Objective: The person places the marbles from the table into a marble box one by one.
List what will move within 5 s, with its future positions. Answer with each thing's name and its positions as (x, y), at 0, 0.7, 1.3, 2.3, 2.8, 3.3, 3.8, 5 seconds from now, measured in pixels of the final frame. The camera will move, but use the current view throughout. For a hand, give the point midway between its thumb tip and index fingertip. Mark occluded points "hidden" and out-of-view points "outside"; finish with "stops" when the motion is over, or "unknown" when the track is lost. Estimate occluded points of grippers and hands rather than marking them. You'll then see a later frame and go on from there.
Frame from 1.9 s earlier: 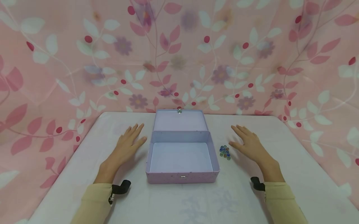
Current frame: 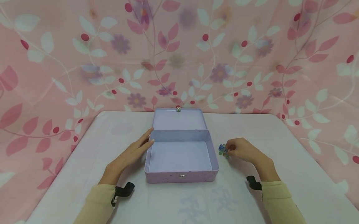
green glass marble: hidden hidden hidden (226, 145) (221, 140) (217, 140) (210, 145) (199, 162)
right hand: (227, 153) (225, 157) (225, 158) (226, 146) (220, 141) (214, 141) (207, 147) (197, 163)

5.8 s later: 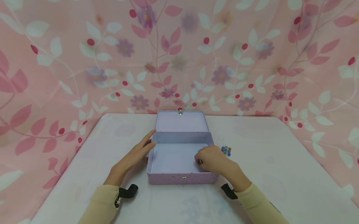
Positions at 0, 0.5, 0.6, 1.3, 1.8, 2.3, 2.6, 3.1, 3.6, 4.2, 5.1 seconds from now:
green glass marble: (200, 162) (200, 162) (200, 162) (169, 151) stops
right hand: (200, 164) (200, 163) (199, 163) (201, 151) (205, 142) (211, 138) (217, 140) (223, 142) (226, 144) (229, 148) (229, 149)

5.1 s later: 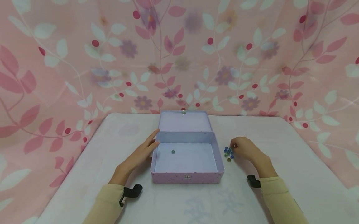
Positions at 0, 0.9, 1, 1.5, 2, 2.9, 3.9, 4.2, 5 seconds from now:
brownish glass marble: (233, 148) (234, 143) (233, 143) (231, 142) (228, 142) (221, 144) (221, 145) (219, 146) (211, 150)
right hand: (233, 149) (232, 145) (232, 144) (230, 143) (227, 144) (220, 147) (221, 147) (219, 148) (210, 154)

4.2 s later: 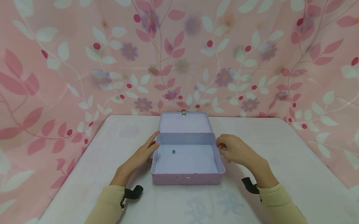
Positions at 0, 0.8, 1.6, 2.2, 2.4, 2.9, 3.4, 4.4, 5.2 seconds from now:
brownish glass marble: (219, 147) (211, 152) (197, 155) (197, 153) (197, 155) (194, 160) (195, 158) (183, 146) (183, 146)
right hand: (219, 149) (211, 155) (198, 157) (195, 157) (196, 159) (195, 163) (193, 159) (222, 139) (229, 148)

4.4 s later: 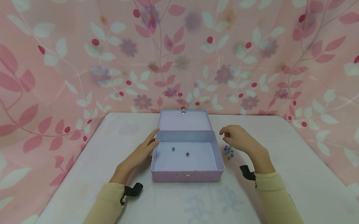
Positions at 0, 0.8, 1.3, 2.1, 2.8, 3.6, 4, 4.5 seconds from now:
blue-green glass marble: (227, 147) (227, 147) (229, 145) (230, 141) (227, 133) (217, 134) (211, 137) (201, 144)
right hand: (222, 137) (229, 146) (229, 146) (230, 142) (227, 134) (216, 136) (209, 140) (200, 148)

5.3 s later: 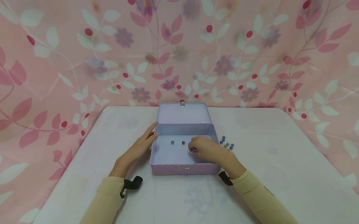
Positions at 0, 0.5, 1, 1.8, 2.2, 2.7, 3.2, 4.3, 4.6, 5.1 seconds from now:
blue glass marble: (232, 145) (232, 145) (232, 145) (232, 145) (232, 145) (232, 145) (232, 145) (231, 142) (230, 141) (231, 136)
right hand: (191, 154) (192, 155) (193, 151) (206, 136) (216, 133) (226, 137) (231, 141) (232, 143) (231, 141) (230, 138)

